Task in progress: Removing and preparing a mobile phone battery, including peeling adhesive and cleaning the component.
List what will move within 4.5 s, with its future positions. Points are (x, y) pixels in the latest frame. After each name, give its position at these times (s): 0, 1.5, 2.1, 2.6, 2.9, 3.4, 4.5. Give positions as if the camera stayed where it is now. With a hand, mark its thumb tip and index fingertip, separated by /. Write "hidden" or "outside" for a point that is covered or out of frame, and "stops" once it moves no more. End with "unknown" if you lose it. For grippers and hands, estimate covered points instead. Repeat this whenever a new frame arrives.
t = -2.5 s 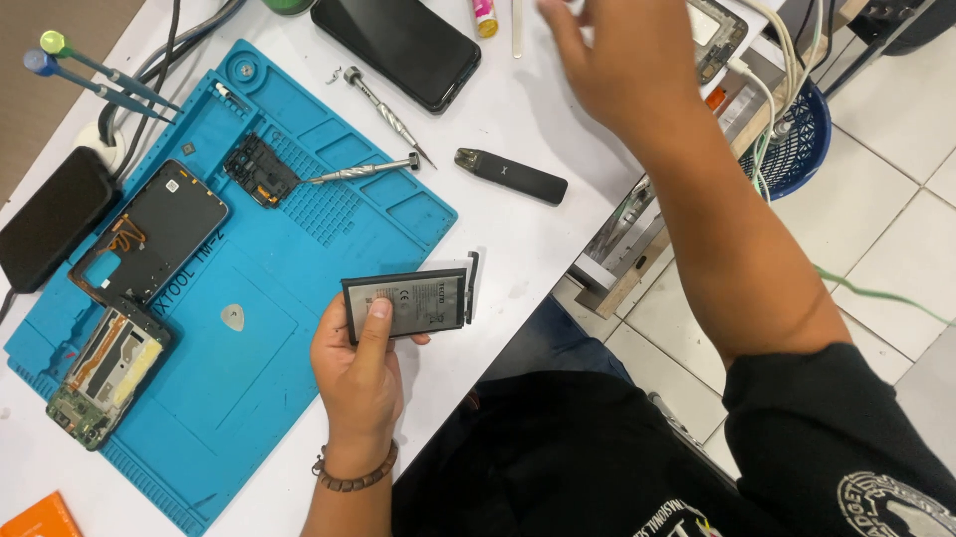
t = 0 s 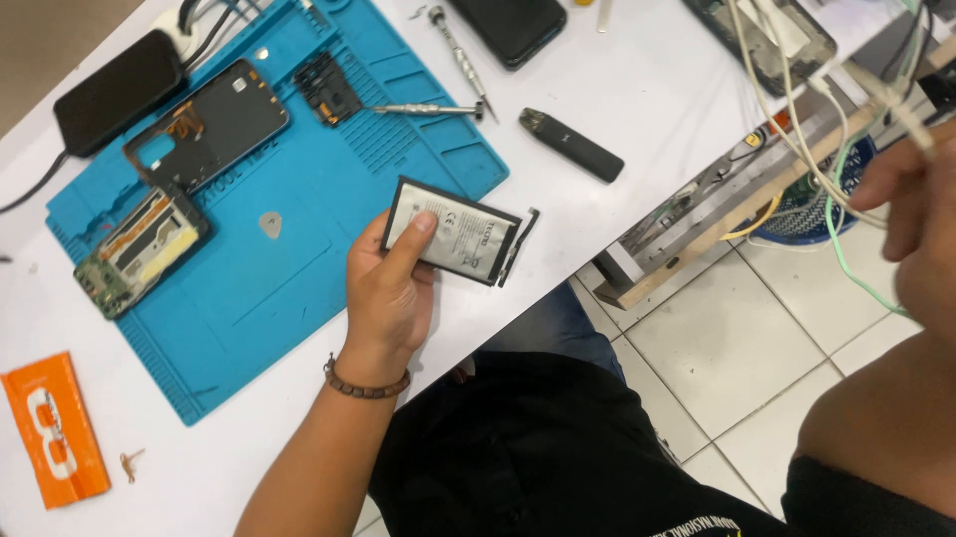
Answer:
Tecno phone battery: (453, 233) (354, 212) (357, 218) (364, 221) (365, 223) (378, 230) (382, 230)
red alligator clip lead: hidden hidden (508, 358) (517, 268) (513, 256) (494, 254) (481, 250)
left hand: (428, 215)/(435, 201) (340, 220)/(329, 197) (349, 241)/(339, 207) (357, 247)/(349, 214) (359, 249)/(352, 214) (370, 251)/(365, 221) (373, 251)/(367, 220)

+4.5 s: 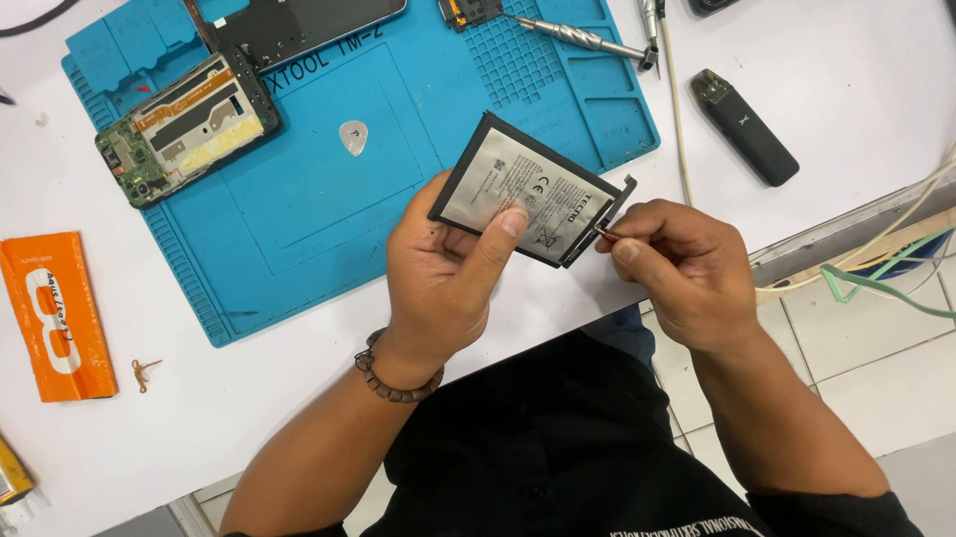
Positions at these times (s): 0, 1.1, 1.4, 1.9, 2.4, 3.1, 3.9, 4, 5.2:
Tecno phone battery: (527, 191) (511, 180) (500, 169) (485, 175) (488, 188) (479, 166) stops
red alligator clip lead: (608, 234) (600, 239) (581, 231) (560, 237) (560, 238) (558, 247) stops
black alligator clip lead: (660, 9) (660, 9) (660, 9) outside (631, 148) (559, 241) (563, 249) (562, 248) (556, 259)
left hand: (516, 216)/(509, 173) (501, 202)/(492, 164) (492, 185)/(464, 143) (483, 180)/(450, 131) (504, 191)/(463, 126) (554, 245)/(548, 230) (558, 253)/(550, 248) stops
right hand: (621, 243)/(609, 244) (711, 111)/(721, 88) (677, 62)/(698, 55) (736, 51)/(741, 56) (671, 155)/(677, 160) (585, 254)/(600, 187) (567, 253)/(577, 234) (569, 253)/(578, 235) (586, 244)/(599, 228)

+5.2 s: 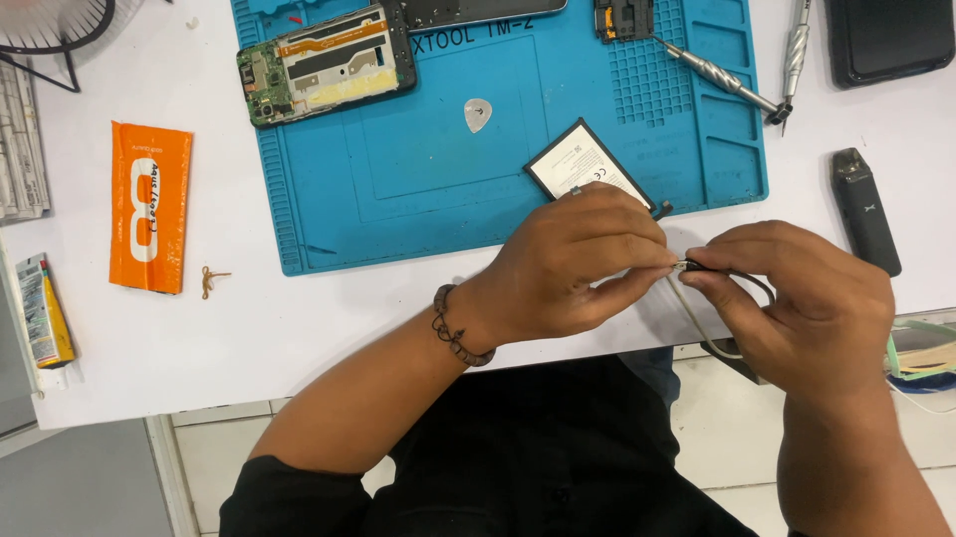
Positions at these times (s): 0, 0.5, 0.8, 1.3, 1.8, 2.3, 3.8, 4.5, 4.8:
Tecno phone battery: (584, 167) (584, 167) (584, 167) (584, 167) (600, 199) (625, 242) (682, 292) stops
red alligator clip lead: (686, 257) (686, 257) (686, 257) (686, 257) (686, 257) (745, 300) (823, 365) stops
black alligator clip lead: (690, 265) (691, 263) (690, 268) (687, 277) (748, 299) (723, 334) (732, 354) stops
left hand: (670, 267)/(672, 261) (674, 268)/(669, 269) (675, 269)/(673, 268) (679, 281)/(677, 279) (580, 269)/(647, 166) (632, 299)/(682, 223) (696, 357)/(738, 280) (688, 352)/(739, 276) (687, 352)/(745, 274)
right hand: (683, 266)/(702, 254) (681, 267)/(698, 256) (679, 267)/(694, 258) (673, 280)/(689, 263) (733, 308)/(740, 286) (721, 332)/(740, 325) (733, 360)/(747, 362) (742, 361)/(746, 360) (715, 374)/(755, 354)

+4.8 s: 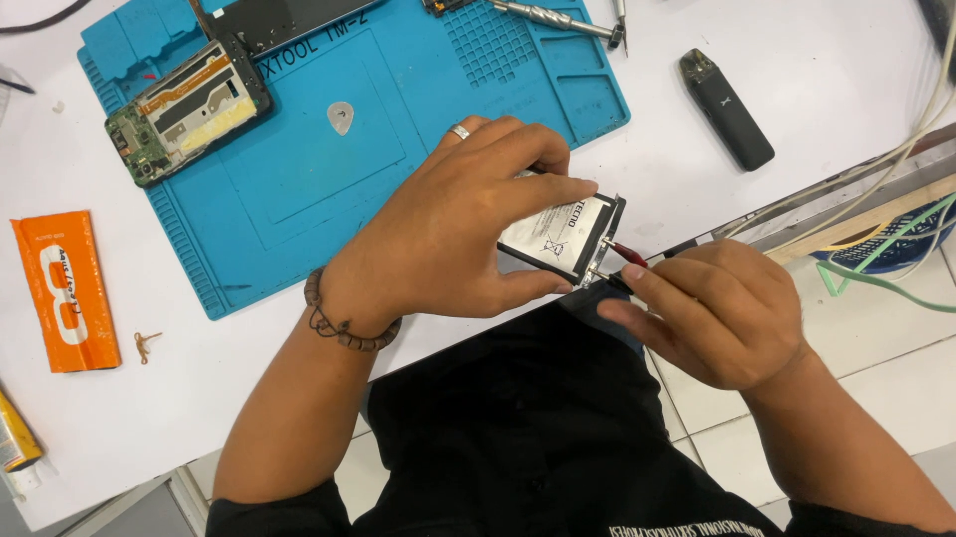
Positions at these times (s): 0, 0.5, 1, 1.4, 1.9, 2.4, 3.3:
Tecno phone battery: (556, 231) (617, 255) (702, 272) (806, 298) outside (949, 303) (763, 163)
red alligator clip lead: (627, 254) (665, 287) (721, 310) (803, 336) outside (921, 351) (757, 209)
black alligator clip lead: (614, 280) (644, 318) (701, 326) (787, 360) (842, 371) (930, 388) (739, 221)
black vape pen: (726, 110) (726, 110) (816, 95) outside (882, 269) (876, 245) (890, 65)
wooden desk drawer: (836, 210) (836, 210) (836, 210) (836, 210) (874, 198) (869, 178) hidden
left hand: (571, 286)/(592, 195) (595, 314)/(644, 227) (653, 308)/(735, 244) (732, 346)/(843, 273) outside (831, 367)/outside (701, 194)/(786, 144)
right hand: (612, 301)/(637, 270) (773, 184)/(813, 153) (824, 134)/(859, 108) outside/(921, 227) (866, 270)/(832, 261) (881, 251)/(827, 248) (869, 99)/(919, 101)

